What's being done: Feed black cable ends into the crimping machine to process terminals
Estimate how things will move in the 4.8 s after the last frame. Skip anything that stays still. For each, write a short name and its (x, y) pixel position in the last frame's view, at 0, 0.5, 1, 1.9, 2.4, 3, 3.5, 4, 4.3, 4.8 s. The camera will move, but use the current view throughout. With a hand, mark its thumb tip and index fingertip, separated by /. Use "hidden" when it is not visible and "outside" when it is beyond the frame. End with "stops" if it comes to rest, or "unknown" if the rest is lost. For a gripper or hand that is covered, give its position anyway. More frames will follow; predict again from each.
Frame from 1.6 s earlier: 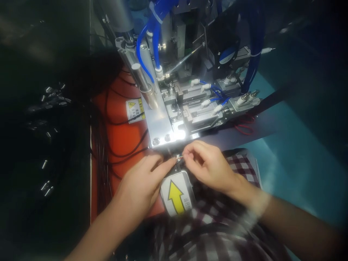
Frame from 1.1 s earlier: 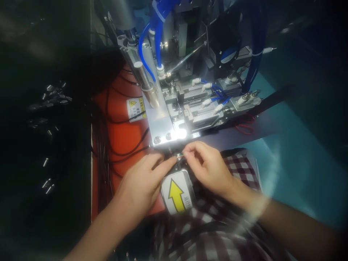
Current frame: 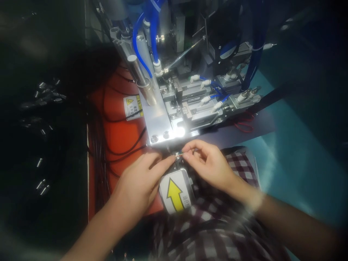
right hand: (184, 155)/(183, 156) (183, 153)/(183, 156) (181, 152)/(183, 158) (183, 152)/(183, 156) (181, 151)/(183, 157) (180, 150)/(181, 154) (181, 151)/(182, 156) (180, 150)/(183, 156) (179, 149)/(181, 157) (176, 148)/(178, 153)

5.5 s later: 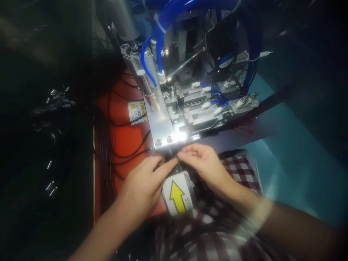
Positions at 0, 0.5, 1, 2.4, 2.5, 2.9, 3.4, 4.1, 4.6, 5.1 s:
black cable with stripped end: (178, 159) (179, 159) (178, 159) (176, 159) (176, 159) (176, 158) (169, 162) stops
left hand: (160, 172)/(176, 160) (163, 171)/(176, 161) (160, 171)/(176, 160) (154, 172)/(172, 162) (154, 172)/(172, 162) (154, 173)/(172, 163) (149, 173)/(164, 166) (150, 172)/(165, 167) (148, 172)/(163, 167) (149, 172)/(162, 166)
right hand: (177, 154)/(179, 157) (182, 154)/(184, 160) (181, 152)/(186, 162) (184, 157)/(187, 160) (183, 158)/(186, 160) (185, 152)/(187, 161) (182, 153)/(184, 159) (182, 152)/(186, 162) (183, 154)/(186, 162) (182, 154)/(184, 159)

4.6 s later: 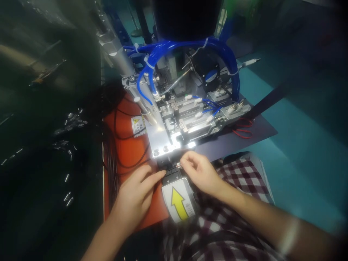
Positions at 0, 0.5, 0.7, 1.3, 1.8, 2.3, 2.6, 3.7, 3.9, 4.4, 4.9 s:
black cable with stripped end: (168, 170) (168, 170) (168, 170) (168, 171) (160, 175) (158, 175) (155, 176) (150, 176) stops
left hand: (150, 180)/(164, 174) (151, 180)/(163, 174) (151, 180)/(163, 174) (151, 179)/(163, 173) (148, 184)/(155, 178) (139, 189)/(151, 179) (138, 188)/(149, 182) (132, 190)/(142, 184) stops
right hand: (181, 161)/(184, 169) (181, 161)/(183, 166) (181, 161)/(183, 169) (180, 161)/(183, 169) (181, 161)/(184, 169) (180, 162)/(184, 168) (180, 161)/(184, 167) (179, 161)/(184, 170) (180, 160)/(184, 171) (191, 173)/(177, 169) (183, 158)/(186, 171)

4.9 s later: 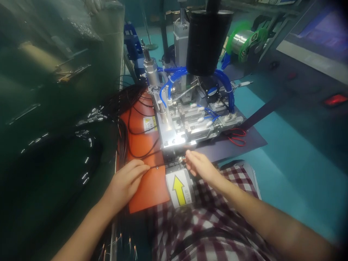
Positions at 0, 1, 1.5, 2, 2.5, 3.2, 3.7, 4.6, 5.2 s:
black cable with stripped end: (156, 166) (150, 157) (150, 157) (151, 155) (145, 158) stops
black cable with stripped end: hidden hidden hidden (135, 234) (152, 211) (171, 180) (173, 188) (170, 172) (168, 172)
left hand: (142, 172)/(150, 171) (143, 161)/(150, 162) (149, 162)/(149, 156) (150, 157)/(149, 149) (146, 214)/(156, 212) (172, 181)/(172, 193) (175, 190)/(175, 200) (170, 173)/(169, 179) (170, 175)/(169, 177)
right hand: (186, 153)/(187, 164) (213, 176)/(215, 188) (204, 202)/(209, 212) (136, 254)/(142, 258) (171, 212)/(183, 228) (178, 179)/(175, 181) (179, 179)/(174, 187) (178, 171)/(176, 173) (175, 175)/(176, 181)

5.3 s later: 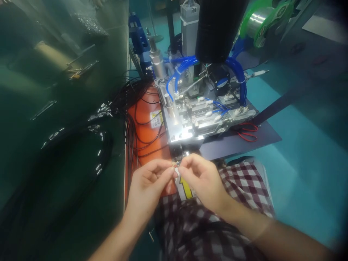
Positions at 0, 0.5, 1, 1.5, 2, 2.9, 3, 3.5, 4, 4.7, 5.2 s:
right hand: (180, 167)/(183, 174) (177, 170)/(181, 174) (178, 165)/(179, 169) (181, 164)/(179, 166) (183, 167)/(182, 170) (183, 167)/(184, 172) (184, 165)/(183, 168) (180, 169)/(181, 172) (186, 167)/(182, 167) (185, 174)/(175, 172) (184, 170)/(182, 172)

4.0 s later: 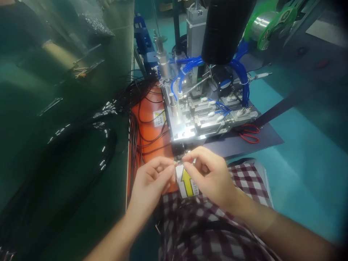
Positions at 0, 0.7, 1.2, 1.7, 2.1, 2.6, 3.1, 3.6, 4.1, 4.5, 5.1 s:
black cable with stripped end: (176, 164) (175, 164) (178, 166) (175, 164) (178, 167) (173, 166) (174, 167) (175, 168) (174, 168) (174, 168) (176, 175)
left hand: (178, 165)/(176, 169) (178, 164)/(176, 168) (181, 168)/(178, 170) (179, 165)/(176, 169) (181, 169)/(178, 172) (175, 167)/(175, 169) (176, 167)/(174, 175) (176, 168)/(175, 172) (174, 166)/(172, 173) (175, 166)/(171, 176) (179, 175)/(175, 181)
right hand: (188, 165)/(185, 165) (187, 171)/(178, 168) (187, 167)/(184, 169) (186, 177)/(178, 168) (184, 168)/(183, 169) (175, 171)/(180, 177) (179, 166)/(179, 171) (177, 166)/(185, 175) (179, 169)/(179, 173) (177, 170)/(178, 172) (179, 173)/(180, 177)

